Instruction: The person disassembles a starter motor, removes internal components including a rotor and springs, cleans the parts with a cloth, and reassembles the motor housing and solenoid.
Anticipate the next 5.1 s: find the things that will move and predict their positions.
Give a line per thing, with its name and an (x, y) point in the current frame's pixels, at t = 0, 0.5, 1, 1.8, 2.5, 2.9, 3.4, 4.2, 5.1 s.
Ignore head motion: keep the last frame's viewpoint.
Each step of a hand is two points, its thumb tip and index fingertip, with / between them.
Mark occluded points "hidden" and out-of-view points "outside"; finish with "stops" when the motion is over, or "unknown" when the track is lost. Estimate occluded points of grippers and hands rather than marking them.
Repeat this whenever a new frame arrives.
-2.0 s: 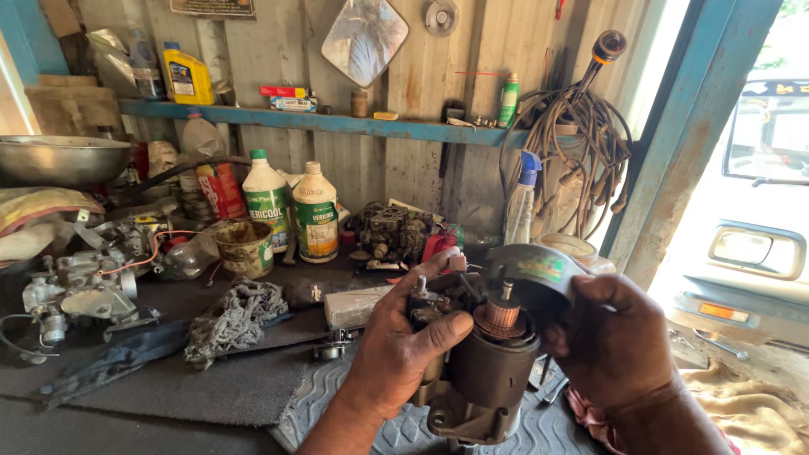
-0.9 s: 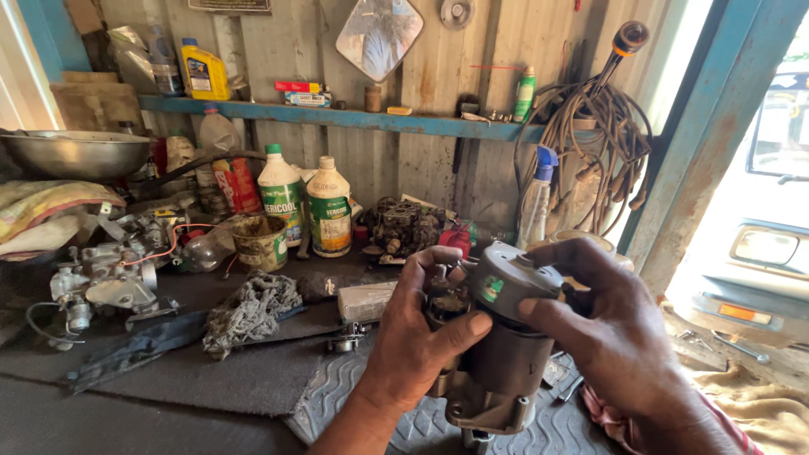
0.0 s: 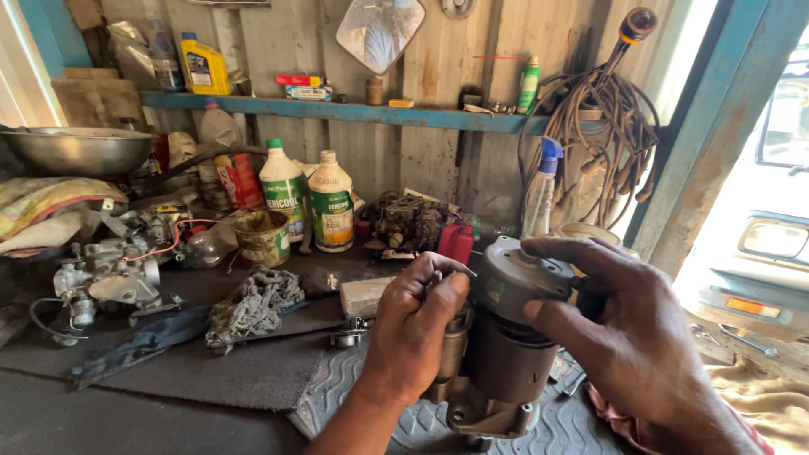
gray metal end cap with green sticker: (523, 281) (515, 290) (511, 287) (515, 291) (510, 287) (513, 288) (511, 285) (506, 280) (522, 292)
long through bolt: hidden hidden (623, 306) (566, 256) (570, 242) (566, 255) (559, 272) (558, 266) (609, 303)
left hand: (458, 281)/(464, 290) (475, 290)/(473, 250) (493, 308)/(474, 254) (500, 318)/(487, 265) (496, 311)/(481, 256) (503, 315)/(479, 258) (496, 311)/(487, 262) (488, 312)/(480, 268) (454, 279)/(463, 289)
right hand: (535, 312)/(527, 256) (530, 325)/(522, 268) (662, 225)/(621, 201) (605, 152)/(573, 120) (576, 194)/(572, 139) (601, 190)/(579, 160) (585, 203)/(587, 186) (583, 206)/(577, 182) (519, 320)/(539, 217)

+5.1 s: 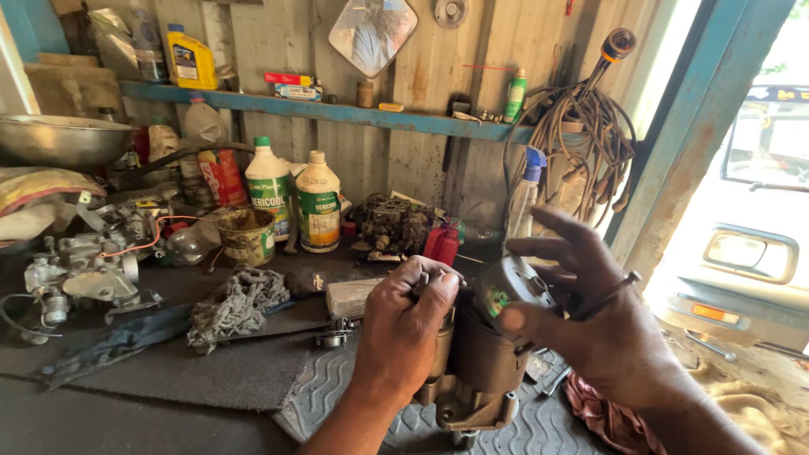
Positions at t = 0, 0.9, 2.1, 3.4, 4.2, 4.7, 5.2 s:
starter motor body with solenoid: (478, 358) (493, 358) (501, 368) (501, 365) (498, 375) (491, 384) (502, 404)
gray metal end cap with green sticker: (514, 292) (541, 266) (518, 283) (548, 288) (527, 294) (520, 300) (540, 316)
long through bolt: (597, 305) (636, 260) (584, 271) (624, 293) (600, 286) (590, 293) (579, 299)
left hand: (448, 278)/(456, 288) (464, 287)/(472, 279) (483, 292)/(463, 267) (468, 285)/(471, 301) (477, 275)/(478, 272) (496, 318)/(496, 282) (521, 354)/(511, 274)
right hand: (511, 319)/(532, 220) (565, 274)/(559, 207) (522, 291)/(513, 235) (560, 282)/(554, 241) (521, 318)/(510, 270) (600, 228)/(524, 233) (636, 218)/(564, 253)

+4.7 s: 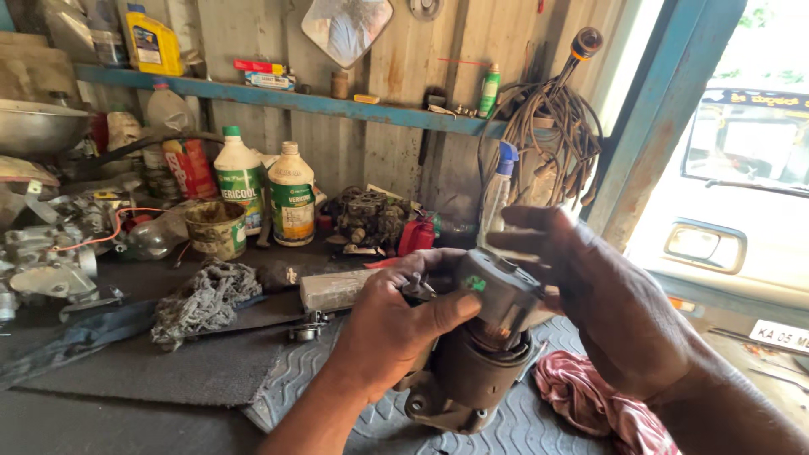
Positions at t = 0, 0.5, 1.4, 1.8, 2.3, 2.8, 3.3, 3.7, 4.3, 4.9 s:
starter motor body with solenoid: (468, 370) (478, 390) (475, 356) (478, 357) (473, 355) (468, 360) (478, 365) (476, 369) (464, 364) (463, 358)
gray metal end cap with green sticker: (497, 288) (516, 303) (562, 258) (537, 258) (526, 254) (509, 264) (519, 291) (518, 297) (514, 298) (507, 285)
long through bolt: (564, 280) (553, 286) (576, 274) (585, 270) (576, 258) (576, 266) (570, 320) (527, 369) (507, 372) (495, 362)
left hand: (473, 306)/(474, 270) (497, 340)/(489, 263) (464, 288)/(470, 270) (476, 302)/(475, 273) (480, 296)/(487, 283) (488, 307)/(479, 278) (499, 318)/(437, 204) (500, 317)/(464, 218) (478, 284)/(474, 239) (490, 296)/(482, 226)
right hand: (574, 216)/(502, 223) (608, 206)/(540, 241) (616, 213)/(558, 207) (582, 211)/(537, 200) (572, 215)/(532, 193) (547, 241)/(531, 190) (522, 281)/(526, 220) (522, 288)/(513, 248) (496, 317)/(501, 279) (499, 318)/(486, 268)

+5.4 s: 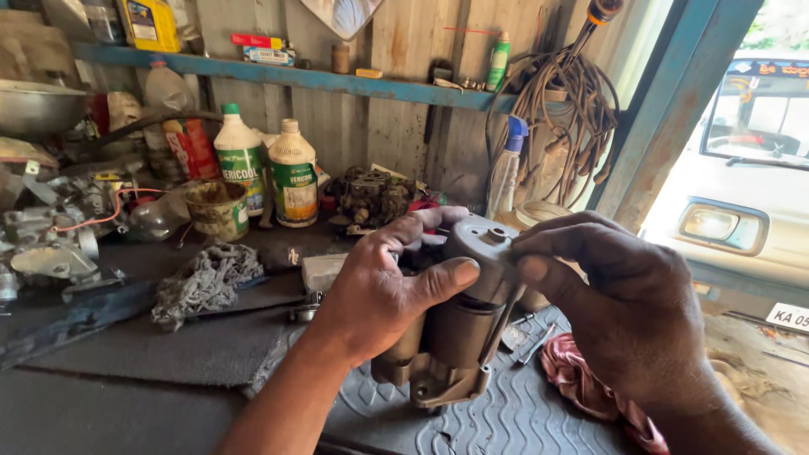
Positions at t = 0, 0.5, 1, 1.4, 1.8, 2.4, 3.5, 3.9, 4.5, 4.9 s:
starter motor body with solenoid: (446, 335) (450, 341) (450, 345) (455, 349) (457, 343) (454, 335) (450, 323) (446, 327) (461, 343) (459, 343)
gray metal end cap with green sticker: (485, 255) (486, 259) (491, 269) (499, 269) (501, 262) (501, 261) (505, 258) (498, 258) (512, 257) (543, 234)
long through bolt: (501, 321) (507, 325) (509, 333) (509, 336) (515, 326) (516, 325) (513, 325) (509, 321) (546, 310) (562, 306)
left hand: (473, 273)/(468, 223) (481, 301)/(478, 226) (490, 314)/(482, 237) (490, 314)/(477, 233) (493, 304)/(482, 233) (430, 247)/(433, 237) (439, 235)/(438, 236) (451, 261)/(450, 208) (450, 289)/(471, 215) (445, 285)/(471, 255)
right hand: (529, 268)/(521, 255) (540, 269)/(522, 252) (544, 291)/(529, 275) (543, 302)/(540, 287) (553, 279)/(552, 268) (517, 304)/(522, 244) (485, 292)/(506, 229) (483, 320)/(505, 222) (582, 251)/(564, 238) (576, 244)/(565, 231)

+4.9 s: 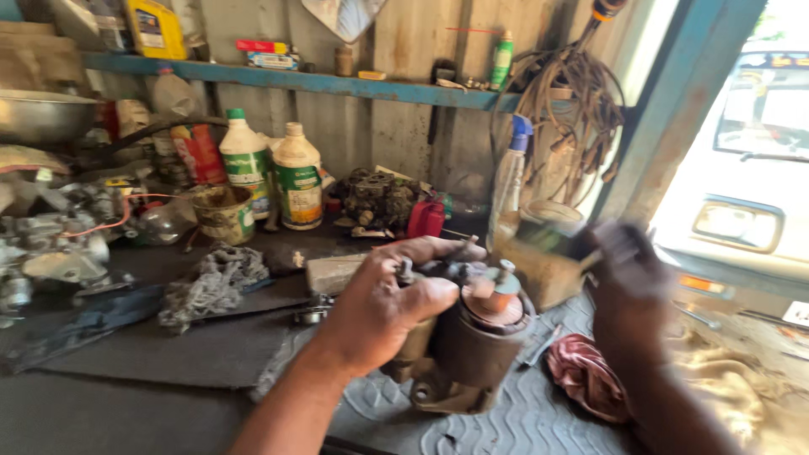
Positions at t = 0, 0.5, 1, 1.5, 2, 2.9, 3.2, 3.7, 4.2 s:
starter motor body with solenoid: (465, 348) (471, 349) (471, 355) (477, 361) (463, 340) (464, 342) (466, 346) (458, 339) (451, 340)
gray metal end cap with green sticker: (551, 238) (539, 274) hidden hidden hidden hidden hidden hidden hidden
long through bolt: (571, 310) (547, 330) hidden hidden hidden hidden hidden (581, 288) (499, 341)
left hand: (450, 290)/(477, 259) (447, 292)/(474, 263) (451, 298)/(478, 270) (457, 308)/(482, 278) (436, 280)/(459, 261) (435, 281)/(459, 264) (438, 283)/(462, 266) (431, 277)/(450, 263) (428, 277)/(449, 262)
right hand: (584, 247)/(573, 234) (561, 268)/(554, 267) (516, 285)/(521, 280) (499, 300)/(510, 283) (470, 322)/(467, 293) (480, 312)/(463, 291) (526, 259)/(510, 264) (593, 264)/(623, 212) (506, 307)/(527, 273)

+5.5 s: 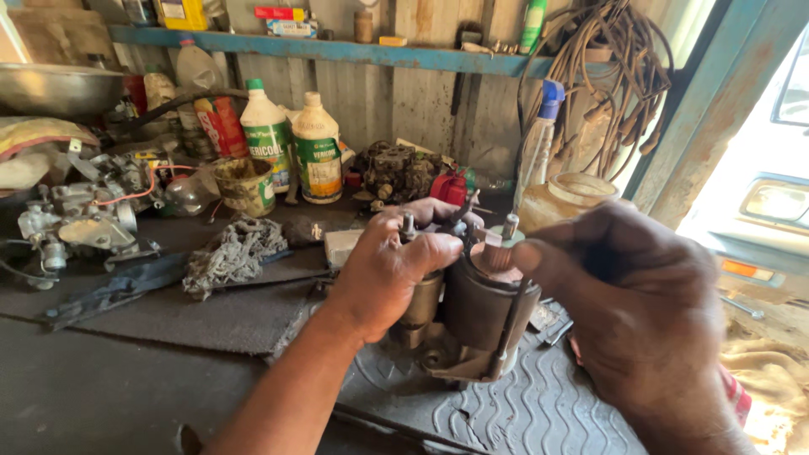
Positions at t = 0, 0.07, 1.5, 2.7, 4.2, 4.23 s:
long through bolt: (513, 318) (509, 322) (520, 320) (512, 316) (499, 311) (491, 315)
left hand: (450, 245)/(471, 232) (449, 244)/(469, 231) (455, 248)/(475, 233) (448, 245)/(468, 227) (457, 218)/(454, 228) (451, 217)/(452, 229)
right hand: (529, 254)/(535, 250) (514, 254)/(526, 250) (550, 256)/(535, 251) (533, 258)/(531, 258) (558, 247)/(551, 248) (572, 242)/(561, 241)

